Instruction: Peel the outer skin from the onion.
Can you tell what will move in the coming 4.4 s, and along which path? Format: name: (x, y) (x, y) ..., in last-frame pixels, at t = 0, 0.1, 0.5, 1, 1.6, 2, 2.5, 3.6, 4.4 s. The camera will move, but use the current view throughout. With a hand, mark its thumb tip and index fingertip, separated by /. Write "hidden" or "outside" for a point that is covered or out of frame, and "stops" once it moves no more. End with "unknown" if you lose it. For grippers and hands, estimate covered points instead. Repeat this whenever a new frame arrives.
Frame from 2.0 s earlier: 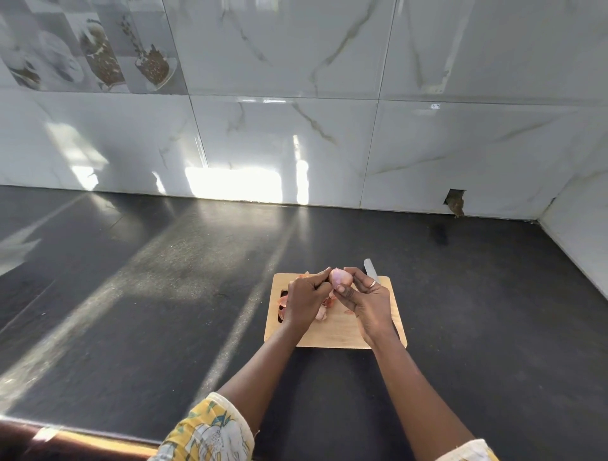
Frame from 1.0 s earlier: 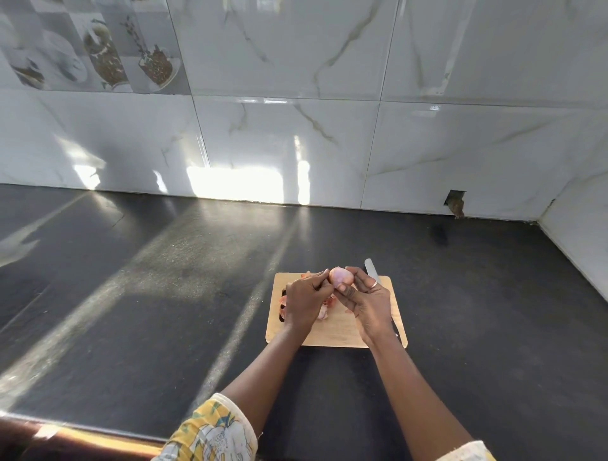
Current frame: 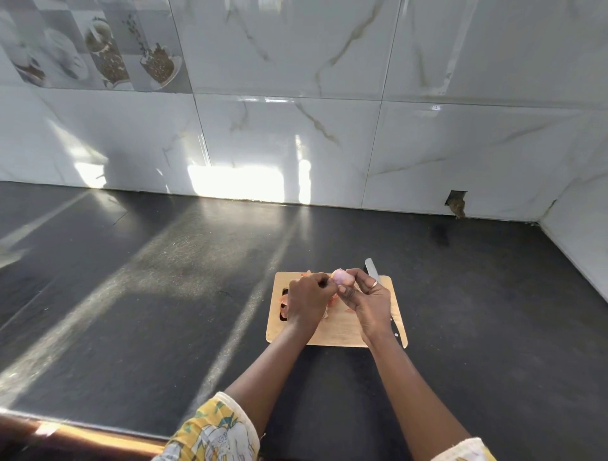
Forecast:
left hand: (333, 277)/(331, 282) (331, 281)/(329, 289) (327, 276)/(324, 284) (321, 278)/(318, 287) (337, 272)/(335, 265) (330, 274)/(333, 272) (319, 269)/(324, 277) (334, 279)/(340, 271) (338, 283)/(341, 279)
right hand: (336, 288)/(342, 274) (337, 289)/(343, 274) (344, 283)/(346, 273) (355, 279)/(352, 269) (347, 279)/(344, 267) (349, 281)/(346, 268) (334, 289)/(341, 273) (342, 278)/(337, 277) (346, 268)/(342, 277)

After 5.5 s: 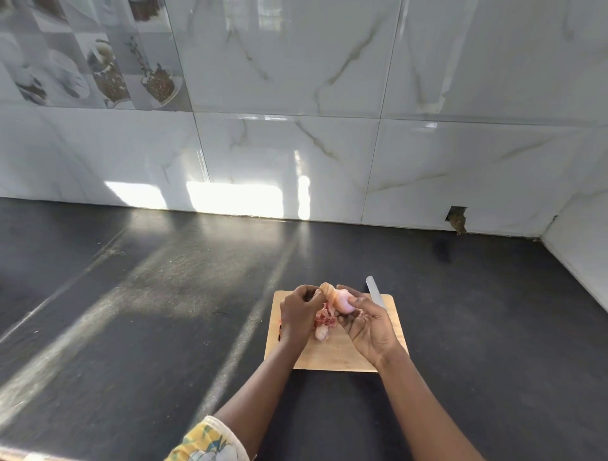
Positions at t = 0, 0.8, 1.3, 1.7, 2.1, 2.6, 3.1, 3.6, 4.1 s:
small red onion: (345, 301) (349, 302) (348, 302) (350, 302) (360, 303) (355, 303) (350, 300) (345, 297) (343, 298)
left hand: (326, 289)/(326, 298) (318, 291)/(323, 295) (307, 289)/(312, 293) (304, 287)/(310, 292) (302, 291)/(314, 288) (341, 302)/(341, 290) (338, 304)/(337, 302) (333, 302)/(334, 297) (328, 300)/(330, 296)
right hand: (348, 299)/(338, 291) (353, 296)/(346, 295) (349, 296)/(347, 297) (354, 295)/(347, 297) (364, 290)/(354, 306) (362, 289)/(349, 306) (354, 288)/(337, 297) (349, 286)/(334, 294) (349, 287)/(335, 294)

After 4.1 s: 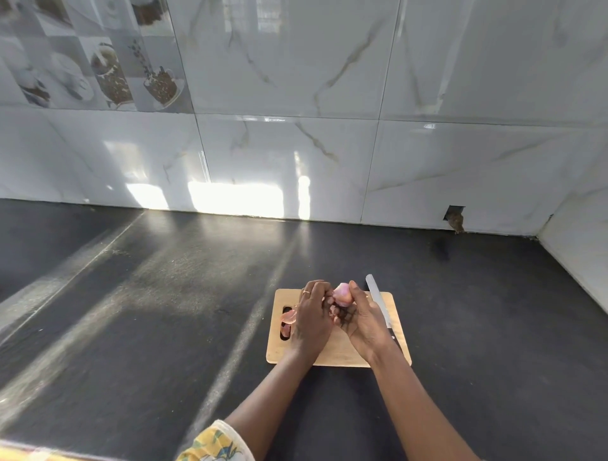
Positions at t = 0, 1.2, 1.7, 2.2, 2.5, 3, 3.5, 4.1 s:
small red onion: (343, 295) (347, 298) (355, 297) (348, 300) (350, 304) (349, 309) (341, 303) (343, 305)
left hand: (328, 297)/(330, 293) (324, 296)/(327, 287) (316, 293)/(319, 287) (320, 302)/(328, 292) (338, 304)/(342, 293) (340, 303)/(341, 300) (337, 297)/(337, 300) (336, 301)/(330, 302)
right hand: (349, 284)/(336, 291) (355, 290)/(347, 294) (365, 289)/(345, 291) (355, 285)/(343, 292) (355, 283)/(342, 297) (349, 281)/(343, 305) (333, 299)/(331, 296) (341, 297)/(339, 297)

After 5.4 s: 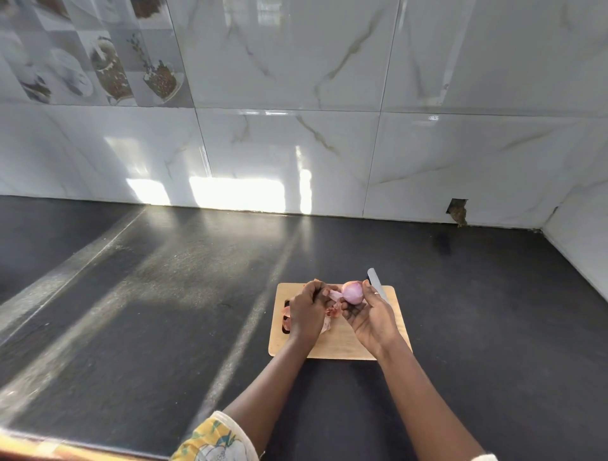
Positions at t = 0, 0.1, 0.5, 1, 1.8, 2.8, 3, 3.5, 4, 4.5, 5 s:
left hand: (320, 292)/(330, 294) (315, 289)/(324, 290) (325, 298)/(334, 289) (338, 293)/(341, 286) (333, 292)/(335, 292) (336, 294)/(340, 288) (328, 294)/(335, 290) (332, 299)/(342, 298) (334, 300)/(343, 303) (332, 298)/(339, 294) (343, 295)/(346, 288)
right hand: (363, 281)/(350, 287) (365, 282)/(351, 287) (348, 287)/(346, 284) (337, 301)/(345, 283) (338, 302)/(344, 283) (344, 295)/(347, 284) (348, 291)/(350, 287) (358, 287)/(346, 290) (362, 288)/(345, 297) (371, 286)/(355, 290) (354, 293)/(350, 291)

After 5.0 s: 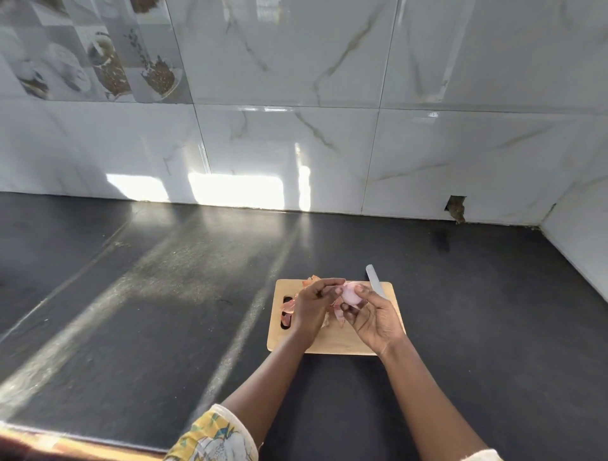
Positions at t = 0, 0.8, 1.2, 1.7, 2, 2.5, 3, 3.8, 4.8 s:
left hand: (341, 291)/(344, 284) (326, 283)/(335, 287) (327, 284)/(337, 289) (333, 284)/(341, 291) (336, 283)/(340, 276) (338, 291)/(337, 280) (337, 287)/(336, 279) (335, 288)/(336, 281) (331, 282)/(331, 285)
right hand: (352, 289)/(348, 287) (349, 286)/(345, 280) (359, 283)/(353, 278) (360, 280)/(358, 275) (356, 286)/(354, 272) (345, 296)/(345, 278) (344, 295)/(346, 276) (345, 297)/(347, 279) (351, 296)/(344, 282)

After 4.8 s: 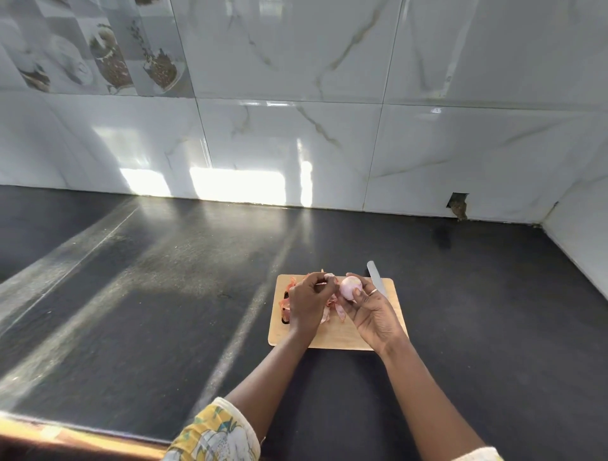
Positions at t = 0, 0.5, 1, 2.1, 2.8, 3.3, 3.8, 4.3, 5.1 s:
left hand: (332, 277)/(333, 280) (336, 291)/(335, 285) (332, 291)/(340, 282) (346, 295)/(348, 287) (332, 283)/(333, 291) (329, 285)/(331, 281) (351, 288)/(338, 270) (363, 306)/(347, 273) (323, 269)/(327, 270)
right hand: (352, 291)/(345, 278) (363, 282)/(351, 281) (364, 281)/(352, 284) (355, 273)/(348, 289) (349, 274)/(347, 280) (353, 283)/(346, 285) (360, 282)/(354, 280) (357, 282)/(354, 279) (364, 283)/(352, 277)

